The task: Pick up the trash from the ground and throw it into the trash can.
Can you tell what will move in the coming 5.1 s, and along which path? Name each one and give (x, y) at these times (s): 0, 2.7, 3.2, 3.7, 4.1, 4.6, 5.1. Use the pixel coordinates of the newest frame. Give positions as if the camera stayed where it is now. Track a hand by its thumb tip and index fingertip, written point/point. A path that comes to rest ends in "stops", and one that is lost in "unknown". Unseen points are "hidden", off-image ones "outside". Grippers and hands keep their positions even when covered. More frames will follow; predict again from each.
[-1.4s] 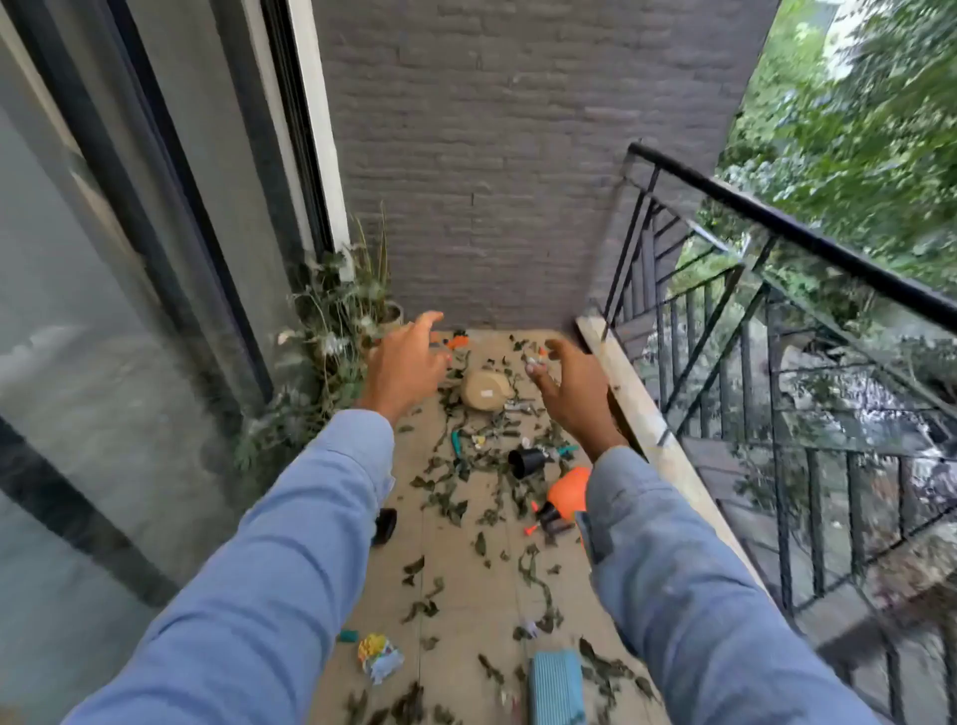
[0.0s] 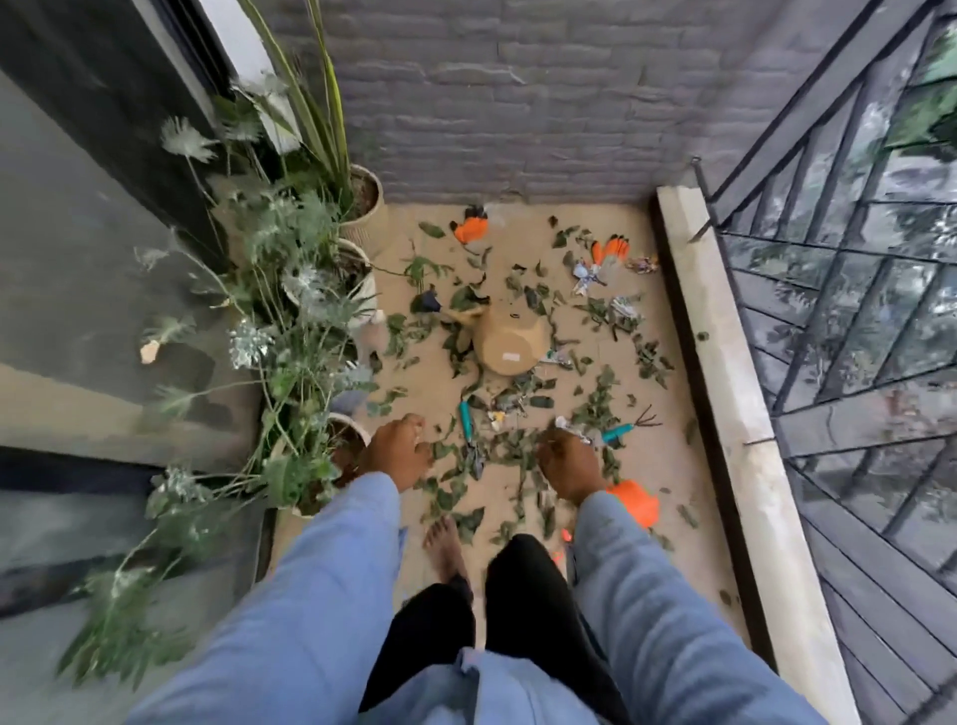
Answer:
bunch of crumpled paper scraps: hidden hidden hidden (485, 363) (489, 368) (515, 359) (561, 344)

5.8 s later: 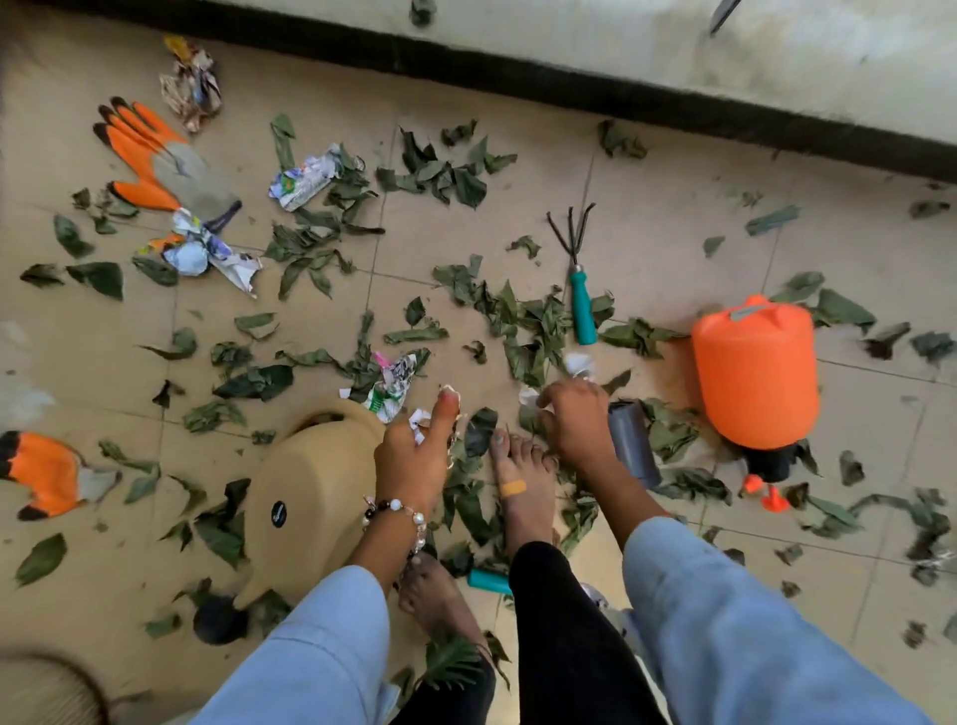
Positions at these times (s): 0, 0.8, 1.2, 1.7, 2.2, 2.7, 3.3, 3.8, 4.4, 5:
bunch of crumpled paper scraps: (423, 425) hidden hidden hidden outside outside outside outside stops

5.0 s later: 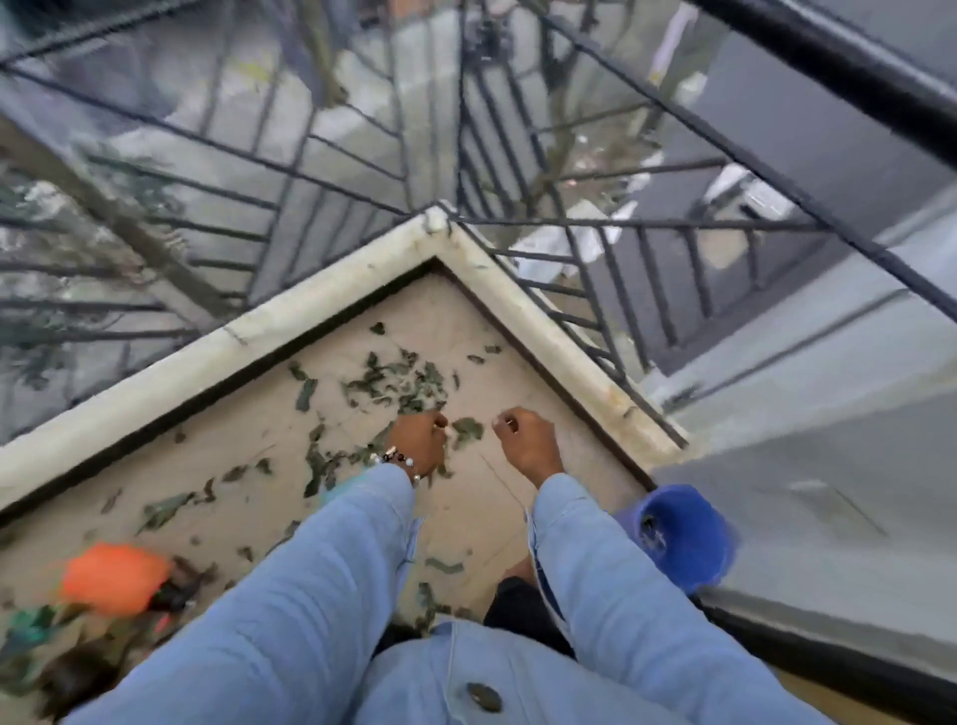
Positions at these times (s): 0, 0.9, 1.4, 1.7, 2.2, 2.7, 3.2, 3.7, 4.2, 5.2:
left hand: (438, 427)/(443, 422) outside outside outside outside outside outside outside outside outside
right hand: (499, 422)/(497, 428) (24, 627)/(42, 612) outside outside outside outside outside outside outside outside

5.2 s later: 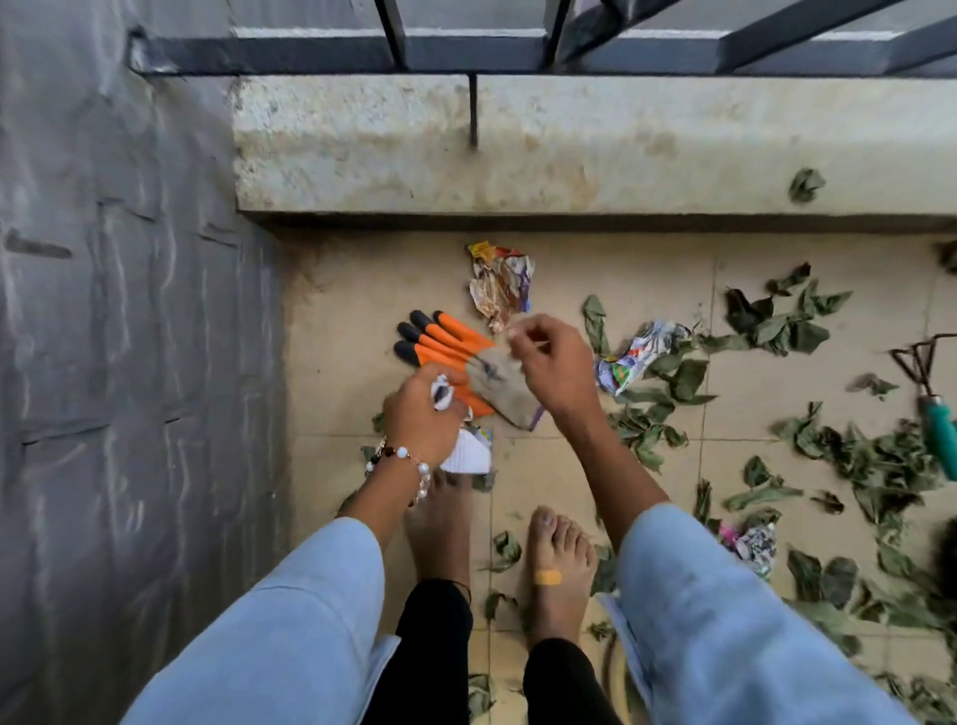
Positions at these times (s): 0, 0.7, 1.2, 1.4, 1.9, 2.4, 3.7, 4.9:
crumpled white wrapper: (461, 438) (394, 481) (403, 486) (432, 461) (456, 447) (517, 420) hidden hidden
crumpled brown and yellow wrapper: (499, 284) (425, 431) (400, 435) (418, 415) (455, 395) (500, 378) hidden hidden
left hand: (456, 402)/(458, 381) (414, 429)/(410, 404) (443, 433)/(403, 428) (464, 434)/(435, 416) (497, 426)/(501, 385) (536, 318)/(514, 339) unknown
right hand: (509, 336)/(504, 337) (474, 431)/(473, 415) (479, 435)/(503, 421) (571, 393)/(598, 386) (625, 356)/(634, 377) (591, 401)/(581, 368) unknown

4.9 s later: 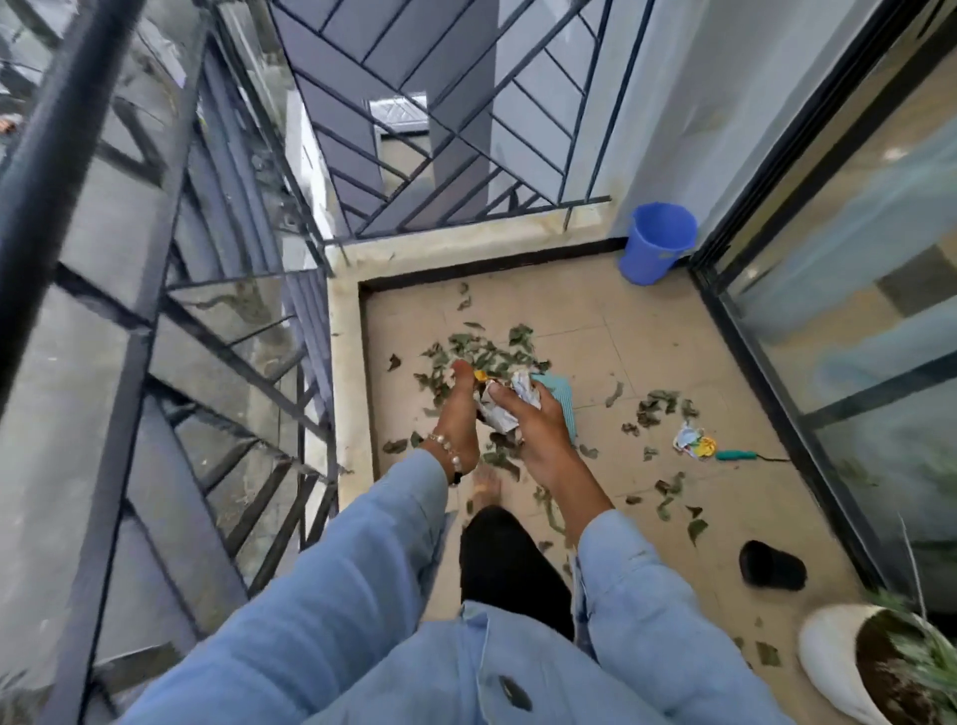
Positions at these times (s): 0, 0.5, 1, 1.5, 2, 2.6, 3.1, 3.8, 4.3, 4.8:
crumpled white wrapper: (504, 408) (546, 272) (580, 189) (655, 190) (665, 230) (658, 233) (658, 233) hidden hidden hidden
crumpled brown and yellow wrapper: (490, 386) (535, 272) (578, 198) (652, 201) (666, 245) (652, 246) (652, 246) hidden hidden hidden
left hand: (470, 354)/(515, 377) (530, 183)/(564, 218) (584, 93)/(597, 129) (676, 89)/(674, 116) (675, 163)/(670, 170) (669, 152)/(676, 156) (704, 157)/(709, 160) (787, 286)/(780, 287) (856, 398)/(844, 404) (905, 564)/(898, 586)
right hand: (488, 376)/(507, 369) (544, 207)/(550, 207) (584, 107)/(593, 109) (668, 122)/(679, 124) (693, 171)/(700, 188) (693, 177)/(695, 173) (710, 190)/(715, 176) (732, 328)/(732, 310) (778, 411)/(764, 404) (792, 572)/(776, 568)

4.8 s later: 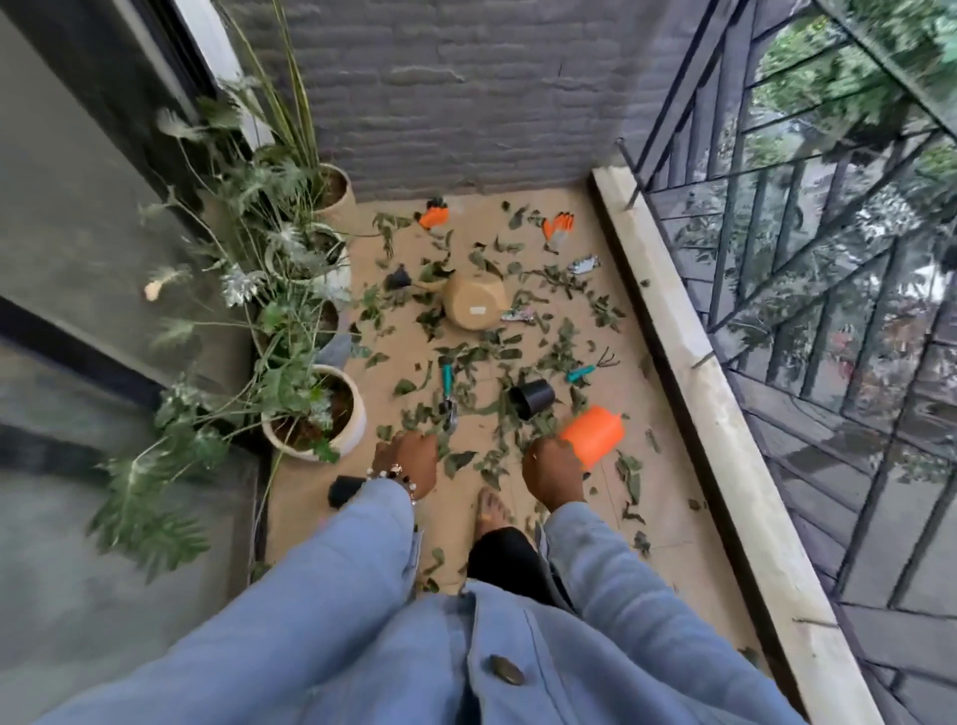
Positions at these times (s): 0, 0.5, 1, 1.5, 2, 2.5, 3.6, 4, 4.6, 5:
white and purple printed wrapper: (583, 266) (583, 266) (583, 266) (583, 266) (583, 266) (583, 266) (583, 266) (583, 266) (570, 257) (551, 268)
left hand: (430, 449)/(431, 435) (465, 298)/(460, 289) (398, 210)/(398, 202) (391, 143)/(393, 143) (427, 68)/(431, 67) (490, 72)/(498, 76) (580, 186)/(582, 192) (565, 237)/(565, 240) (580, 249)/(579, 250) (555, 259)/(555, 261)
right hand: (537, 448)/(538, 454) (545, 297)/(551, 304) (467, 205)/(474, 213) (453, 153)/(461, 160) (489, 102)/(497, 112) (535, 109)/(545, 119) (583, 217)/(582, 225) (566, 255)/(572, 260) (559, 255)/(562, 253) (520, 303)/(518, 311)

